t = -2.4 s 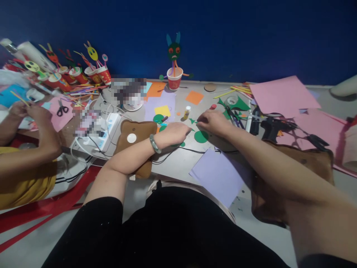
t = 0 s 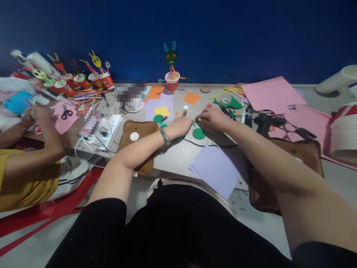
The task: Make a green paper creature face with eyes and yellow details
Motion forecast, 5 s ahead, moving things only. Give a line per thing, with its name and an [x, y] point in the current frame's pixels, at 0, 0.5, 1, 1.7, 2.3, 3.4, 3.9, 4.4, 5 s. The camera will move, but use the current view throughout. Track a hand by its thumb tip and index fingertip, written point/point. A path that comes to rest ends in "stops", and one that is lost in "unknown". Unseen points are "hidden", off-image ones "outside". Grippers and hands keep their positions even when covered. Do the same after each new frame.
thin green paper scraps: [196, 121] [204, 119] [196, 121] [194, 122] [194, 123] [191, 126] [243, 142] hidden hidden
left hand: [188, 124]/[189, 127] [189, 122]/[191, 123] [189, 122]/[190, 122] [189, 122]/[189, 124] [187, 123]/[187, 122] [181, 134]/[182, 133] [180, 131]/[183, 129] [190, 138]/[195, 139] [188, 125]/[190, 127]
right hand: [201, 120]/[197, 119] [205, 120]/[203, 120] [198, 121]/[196, 120] [197, 123]/[194, 122] [195, 126]/[192, 125] [192, 125]/[191, 125] [241, 150]/[248, 151] [266, 178]/[252, 171] [199, 123]/[195, 124]

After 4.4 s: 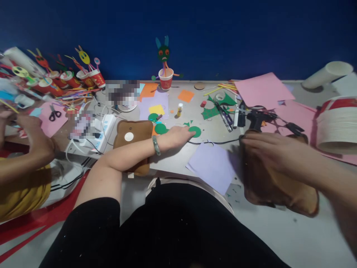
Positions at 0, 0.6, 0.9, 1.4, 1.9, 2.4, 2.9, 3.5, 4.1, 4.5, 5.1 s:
large green paper circle: [195, 132] [189, 127] stops
small green paper offcuts: [189, 123] [189, 123] [191, 120] [199, 115] hidden hidden hidden hidden hidden hidden hidden
left hand: [186, 136]/[190, 137] [183, 123]/[185, 124] [184, 122]/[186, 123] [198, 114]/[198, 120] [192, 117]/[196, 119] [195, 147]/[196, 151] [164, 124]/[167, 123] [175, 124]/[176, 124] [171, 123]/[172, 125] [170, 123]/[173, 122] [171, 121]/[171, 121]
right hand: [258, 171]/[246, 166] [194, 120]/[190, 122] [195, 123]/[191, 124] [195, 114]/[195, 116] [244, 172]/[239, 169] [208, 122]/[207, 123] [190, 135]/[189, 128] [191, 133]/[187, 127] [188, 132]/[187, 124] [190, 134]/[189, 125] [189, 132]/[192, 124]

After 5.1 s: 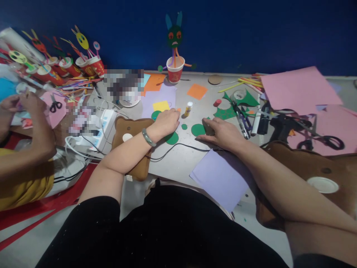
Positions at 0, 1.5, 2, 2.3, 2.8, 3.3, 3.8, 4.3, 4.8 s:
yellow glue stick: [188, 109] [206, 113] [201, 114] [201, 115] [205, 112] [220, 94] [212, 110] [200, 116] [198, 116]
left hand: [177, 121]/[177, 121] [194, 107]/[194, 107] [197, 110]/[197, 112] [197, 110]/[192, 114] [174, 169]/[170, 164] [196, 145]/[198, 134] [199, 149]/[201, 133] [200, 152]/[200, 133] [202, 156]/[202, 134]
right hand: [196, 136]/[201, 125] [204, 118]/[204, 115] [201, 117]/[197, 114] [200, 118]/[197, 114] [201, 116]/[198, 113] [212, 102]/[212, 102] [208, 113]/[206, 110] [197, 119]/[197, 118] [196, 119]/[194, 118]

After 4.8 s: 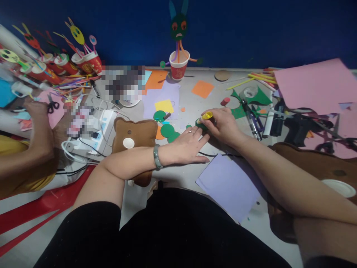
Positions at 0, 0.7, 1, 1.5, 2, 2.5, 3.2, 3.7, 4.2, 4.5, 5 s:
yellow glue stick: [205, 118] [205, 117] [205, 116] [205, 116] [204, 117] [226, 106] [214, 116] stops
right hand: [201, 119]/[200, 119] [202, 118]/[201, 118] [202, 118]/[202, 118] [202, 118]/[202, 119] [202, 119]/[202, 121] [218, 106]/[221, 108] [209, 120]/[211, 120] stops

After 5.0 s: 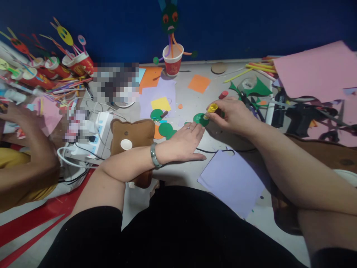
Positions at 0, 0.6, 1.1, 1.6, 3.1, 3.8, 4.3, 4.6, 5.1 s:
yellow glue stick: [211, 110] [240, 81] [219, 110] [214, 116] [211, 112] [213, 109] [217, 100] [212, 90] [210, 91]
right hand: [207, 114]/[212, 116] [237, 81]/[248, 83] [213, 113]/[213, 112] [208, 119]/[208, 120] [206, 116]/[210, 116] [205, 111]/[209, 109] [207, 104]/[211, 102] [205, 93]/[213, 93] [186, 116]/[193, 119]

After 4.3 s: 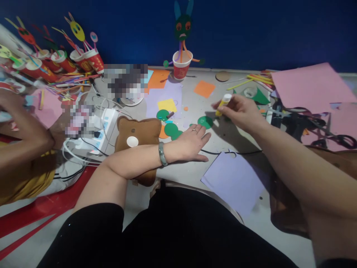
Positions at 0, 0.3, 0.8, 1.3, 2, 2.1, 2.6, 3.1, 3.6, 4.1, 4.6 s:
yellow glue stick: [223, 105] [217, 96] stops
tiny purple paper cutout: hidden hidden hidden hidden [212, 114] [212, 115] [206, 118] [206, 116] [204, 119] [213, 110] [205, 118]
left hand: [206, 157]/[208, 133] [207, 153]/[209, 132] [210, 152]/[210, 130] [211, 153]/[209, 130] [213, 140]/[207, 130] [208, 126]/[204, 123] [205, 117]/[201, 122] [202, 117]/[200, 122] [201, 137]/[198, 131] [203, 143]/[196, 134] [203, 146]/[199, 132]
right hand: [213, 108]/[217, 106] [210, 98]/[218, 98] [193, 118]/[198, 121] [188, 121]/[187, 123] [205, 113]/[209, 106] [208, 112]/[210, 104] [202, 121]/[206, 108] [203, 115]/[209, 118] [200, 119]/[206, 120] [211, 109]/[219, 111] [202, 116]/[211, 119]

